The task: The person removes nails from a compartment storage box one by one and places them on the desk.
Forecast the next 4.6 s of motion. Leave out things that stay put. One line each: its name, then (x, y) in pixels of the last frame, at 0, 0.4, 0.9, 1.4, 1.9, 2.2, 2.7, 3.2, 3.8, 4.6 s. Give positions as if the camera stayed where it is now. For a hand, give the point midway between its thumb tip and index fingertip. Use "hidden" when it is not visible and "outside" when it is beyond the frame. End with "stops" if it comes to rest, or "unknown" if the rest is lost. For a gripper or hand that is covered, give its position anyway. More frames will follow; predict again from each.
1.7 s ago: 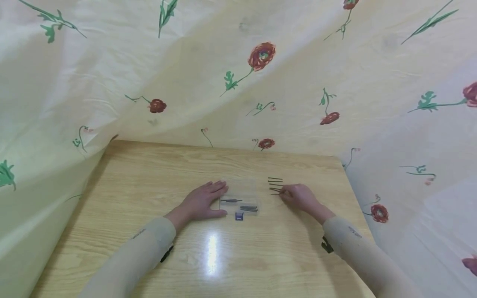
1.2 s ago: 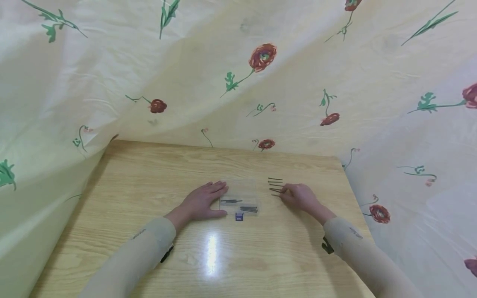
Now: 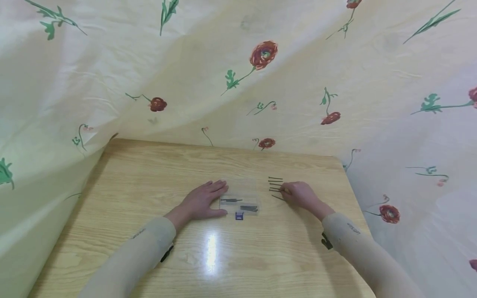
right hand: (289, 192) (288, 197) (287, 197) (276, 193) (250, 199) (246, 201) (244, 202) (240, 201) (239, 200) (257, 192)

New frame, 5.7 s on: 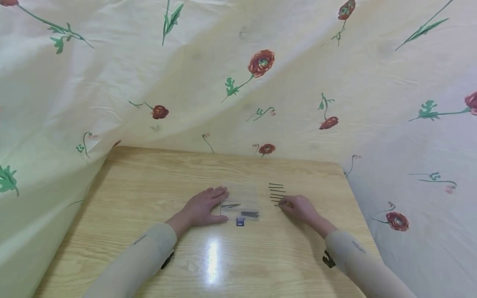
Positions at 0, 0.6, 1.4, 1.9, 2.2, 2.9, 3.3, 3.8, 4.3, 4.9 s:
dark metal nail: hidden hidden hidden hidden hidden hidden hidden (234, 206) (245, 195) (284, 199)
right hand: (288, 206) (287, 204) (259, 200) (245, 204) (243, 206) (241, 207) (241, 206) (242, 206) (256, 197) (290, 201)

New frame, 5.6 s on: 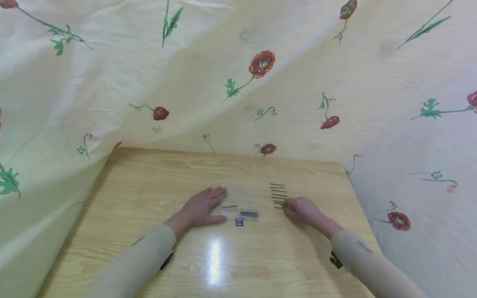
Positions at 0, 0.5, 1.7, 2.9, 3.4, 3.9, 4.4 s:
right hand: (292, 209) (292, 207) (247, 203) (239, 206) (240, 206) stops

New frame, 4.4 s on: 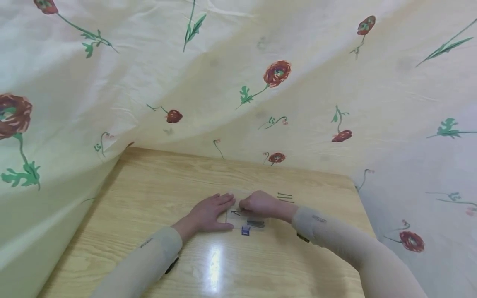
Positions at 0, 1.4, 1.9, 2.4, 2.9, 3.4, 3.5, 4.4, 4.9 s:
dark metal nail: (238, 213) (288, 220) (287, 221) hidden hidden hidden hidden hidden hidden
dark metal nail: hidden (234, 213) (234, 213) (234, 213) (234, 213) (234, 213) (234, 213) (233, 211) (240, 204)
right hand: (250, 212) (300, 224) (301, 223) (284, 214) (252, 207) (245, 209) (245, 209) (241, 210) (249, 206)

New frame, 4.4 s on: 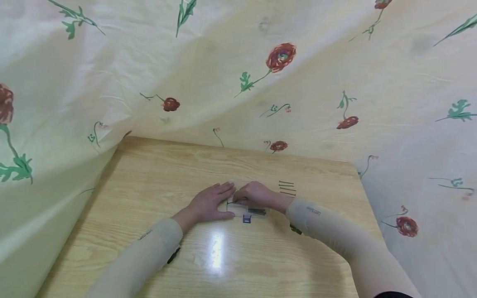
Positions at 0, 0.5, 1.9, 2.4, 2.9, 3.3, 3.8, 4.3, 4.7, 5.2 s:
dark metal nail: (235, 203) (242, 196) (292, 216) (290, 217) hidden hidden hidden hidden hidden hidden
right hand: (243, 202) (251, 198) (304, 217) (302, 218) (290, 208) (270, 209) (266, 216) stops

